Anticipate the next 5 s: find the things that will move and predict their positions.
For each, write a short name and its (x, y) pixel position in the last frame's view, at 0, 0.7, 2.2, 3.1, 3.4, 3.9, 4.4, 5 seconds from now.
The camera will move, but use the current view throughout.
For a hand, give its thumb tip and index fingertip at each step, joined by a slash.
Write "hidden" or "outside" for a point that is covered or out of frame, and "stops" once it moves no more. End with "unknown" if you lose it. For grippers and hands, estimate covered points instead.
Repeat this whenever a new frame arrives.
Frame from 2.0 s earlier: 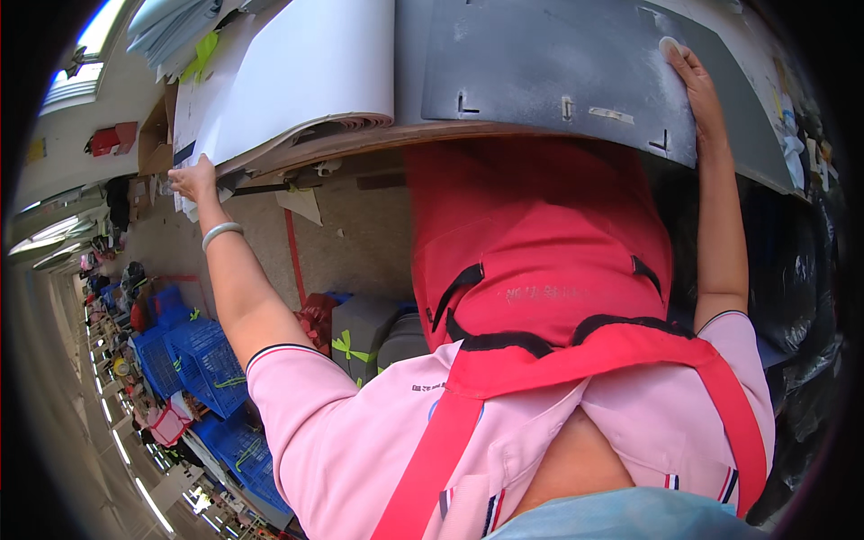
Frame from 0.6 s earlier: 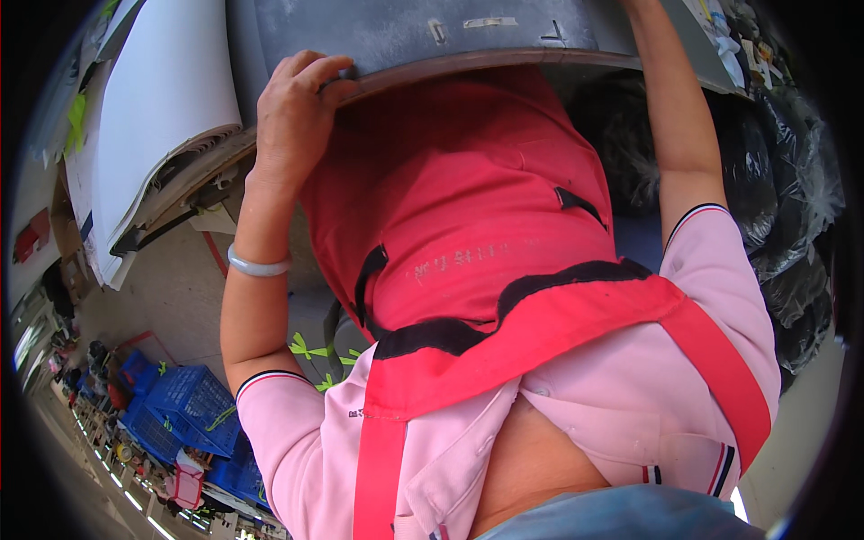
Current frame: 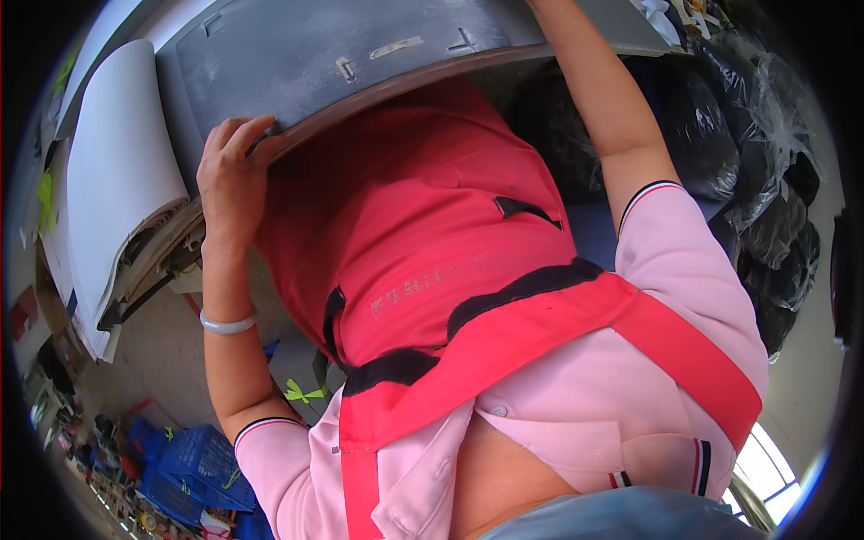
white tailor's chalk: hidden hidden (487, 38) outside outside outside (219, 13) (230, 16)
left hand: (273, 137)/(268, 119) (319, 94)/(307, 85) (372, 24)/(364, 3) unknown
right hand: outside outside (479, 30)/(482, 28) outside outside outside (216, 15)/(229, 10) (226, 8)/(228, 8)

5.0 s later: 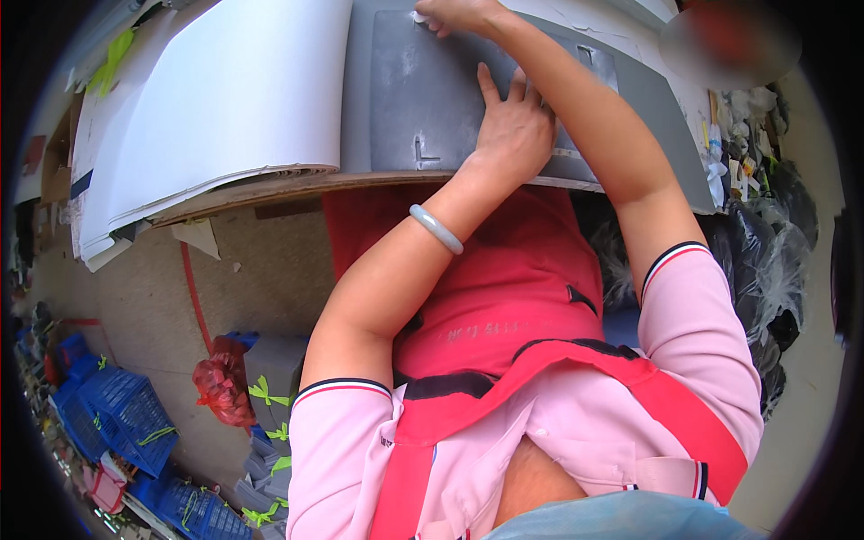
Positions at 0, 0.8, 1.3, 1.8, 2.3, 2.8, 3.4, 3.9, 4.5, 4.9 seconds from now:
gray plastic template with L-shaped slots: (486, 84) (486, 84) (486, 84) (486, 84) (511, 109) (490, 96) (487, 100) stops
white tailor's chalk: (420, 16) (430, 153) (416, 150) (604, 82) (604, 86) hidden hidden hidden hidden hidden
left hand: (555, 118)/(551, 89) (557, 118)/(554, 89) (555, 127)/(552, 88) (552, 112)/(545, 90) (558, 124)/(561, 100) (458, 160)/(462, 140) (445, 151)/(452, 134) (437, 150)/(442, 136) (450, 163)/(444, 143) (473, 152)/(471, 140)
right hand: (422, 6)/(422, 7) (417, 119)/(423, 113) (429, 140)/(433, 132) (598, 72)/(598, 75) (607, 72)/(604, 76) (598, 55)/(594, 62) stops

